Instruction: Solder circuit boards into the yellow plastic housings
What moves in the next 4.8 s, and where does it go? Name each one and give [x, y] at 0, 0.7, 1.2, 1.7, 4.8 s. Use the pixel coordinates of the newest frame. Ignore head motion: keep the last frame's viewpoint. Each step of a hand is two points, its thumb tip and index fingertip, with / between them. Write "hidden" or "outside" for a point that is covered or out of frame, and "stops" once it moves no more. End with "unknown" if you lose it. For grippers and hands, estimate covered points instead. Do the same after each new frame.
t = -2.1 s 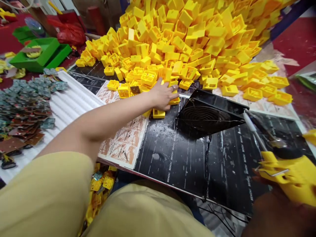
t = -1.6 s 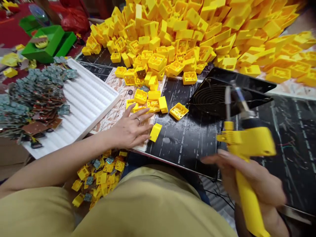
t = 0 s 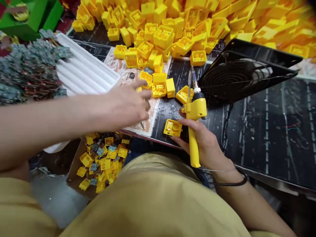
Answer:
yellow soldering gun: [194, 118] [202, 126] [240, 140] [244, 161] [227, 180]
left hand: [140, 106]/[139, 113] [156, 121]/[156, 121] [162, 123]/[161, 124] [162, 122]/[161, 122] [159, 126]/[158, 129]
right hand: [174, 137]/[179, 122] [178, 144]/[185, 128] [207, 147]/[214, 135] [226, 154]/[241, 138] [204, 172]/[210, 172]

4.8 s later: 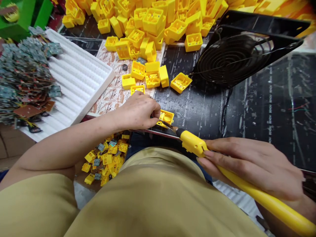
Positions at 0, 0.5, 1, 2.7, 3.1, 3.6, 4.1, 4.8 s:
yellow soldering gun: [220, 165] [230, 162] [228, 153] [229, 120] [202, 96] [183, 92] [186, 87] [217, 105]
yellow plastic housing: [138, 90] [138, 90] [138, 90] [143, 94] [165, 103] [165, 102] [165, 101] [170, 103]
small blue-green circuit board: [141, 61] [141, 61] [141, 61] [141, 61] [137, 58] [132, 54] [126, 50] [150, 110]
left hand: [153, 117]/[153, 121] [154, 117]/[153, 120] [155, 114]/[157, 112] [145, 99]/[141, 90] [149, 79]/[148, 83] [144, 58]/[137, 56] [117, 39]/[125, 44] [158, 100]/[159, 103]
right hand: [197, 158]/[203, 158] [215, 158]/[223, 161] [211, 147]/[214, 143] [202, 123]/[199, 112] [177, 112]/[182, 100] [167, 107]/[168, 96] [166, 107]/[170, 94] unknown

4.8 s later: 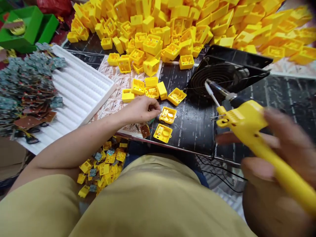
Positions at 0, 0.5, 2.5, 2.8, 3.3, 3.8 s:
yellow soldering gun: [210, 121] [237, 138] hidden [221, 147] [233, 145] hidden

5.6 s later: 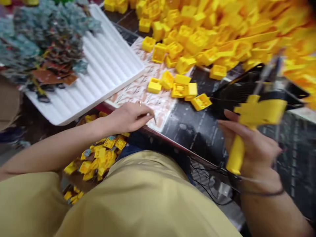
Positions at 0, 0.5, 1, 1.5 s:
yellow soldering gun: hidden [227, 111] [222, 128] [213, 128]
yellow plastic housing: [201, 102] [206, 115] [200, 134] [195, 135]
yellow plastic housing: [191, 92] [186, 110] [178, 120] [187, 128]
yellow plastic housing: [179, 91] [179, 91] [179, 91] [184, 97]
yellow plastic housing: [167, 80] [167, 80] [167, 80] [172, 92]
left hand: [150, 120]/[153, 121] [186, 116]/[188, 108] [172, 125]/[188, 113] [176, 98]/[179, 86]

